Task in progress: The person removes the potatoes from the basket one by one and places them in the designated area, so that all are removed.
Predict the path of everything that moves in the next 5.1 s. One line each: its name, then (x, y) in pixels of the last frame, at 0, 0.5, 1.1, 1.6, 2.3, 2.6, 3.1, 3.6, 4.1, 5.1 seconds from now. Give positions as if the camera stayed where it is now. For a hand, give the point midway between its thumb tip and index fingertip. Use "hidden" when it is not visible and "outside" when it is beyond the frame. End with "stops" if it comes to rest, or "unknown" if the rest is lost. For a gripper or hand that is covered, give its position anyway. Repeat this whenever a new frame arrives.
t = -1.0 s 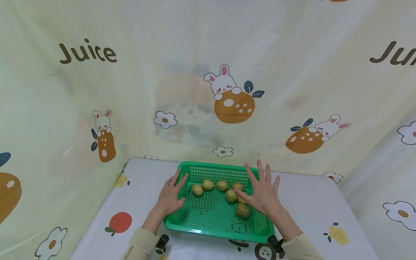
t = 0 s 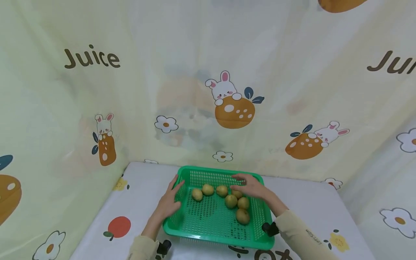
small yellow potato: (222, 191) (222, 191) (222, 191) (220, 192) (217, 194) (217, 194) (223, 187) (242, 177) (267, 174) (277, 195)
large oval yellow potato: (231, 201) (231, 201) (231, 201) (229, 213) (218, 221) stops
right hand: (238, 179) (235, 179) (232, 179) (228, 182) (223, 186) (223, 186) (231, 179) (248, 171) (275, 169) (285, 189)

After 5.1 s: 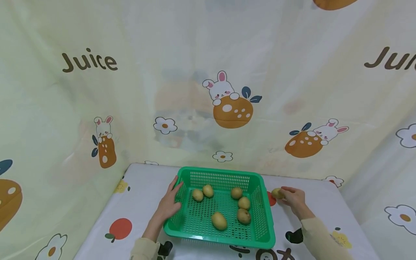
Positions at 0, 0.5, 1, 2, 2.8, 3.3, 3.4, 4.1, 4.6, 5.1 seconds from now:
round yellow potato: (244, 203) (244, 203) (244, 203) (244, 203) (244, 203) (244, 203) (244, 203) (242, 202) (244, 197) (250, 183)
right hand: (285, 188) (286, 191) (289, 183) (256, 165) (246, 180) (247, 187) (247, 188) (250, 191) (249, 184) (256, 173)

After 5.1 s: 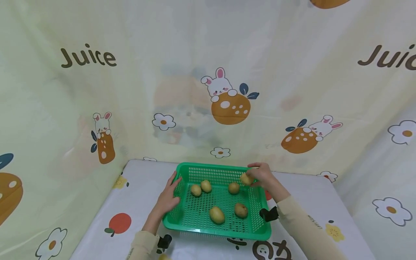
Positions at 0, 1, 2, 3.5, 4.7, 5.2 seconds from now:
round yellow potato: (247, 178) (281, 177) (283, 194) (281, 198) stops
right hand: (253, 169) (288, 170) (290, 186) (278, 172) (244, 182) (243, 183)

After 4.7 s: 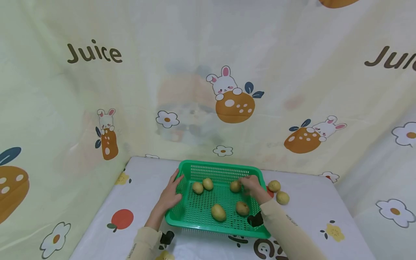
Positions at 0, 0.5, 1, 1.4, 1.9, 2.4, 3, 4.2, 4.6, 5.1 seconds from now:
tan potato: (235, 186) (235, 186) (235, 186) (235, 186) (234, 181) (241, 168) (268, 167) (297, 192) (294, 194) (290, 187)
right hand: (246, 181) (245, 182) (243, 182) (243, 182) (242, 175) (251, 162) (276, 164) (303, 188) (304, 194) (307, 191)

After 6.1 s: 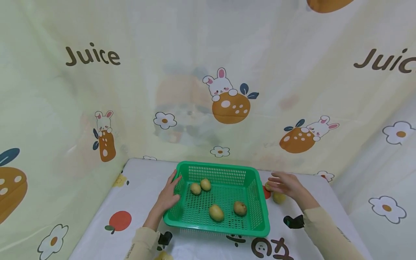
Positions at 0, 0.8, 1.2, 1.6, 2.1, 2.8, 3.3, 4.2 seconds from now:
brown spotted potato: (240, 209) (240, 209) (240, 209) (240, 209) (240, 209) (237, 205) (236, 201) (250, 180)
right hand: (277, 172) (244, 174) (240, 184) (243, 189) (249, 190) (245, 195) (245, 194) (259, 173)

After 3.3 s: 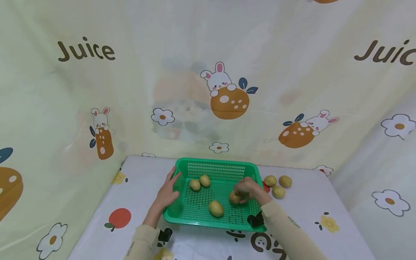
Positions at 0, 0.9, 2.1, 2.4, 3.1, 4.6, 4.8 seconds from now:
brown spotted potato: (235, 197) (249, 176) (284, 196) (286, 198) (285, 204) stops
right hand: (245, 189) (258, 169) (291, 190) (292, 192) (293, 196) (241, 179) (236, 184)

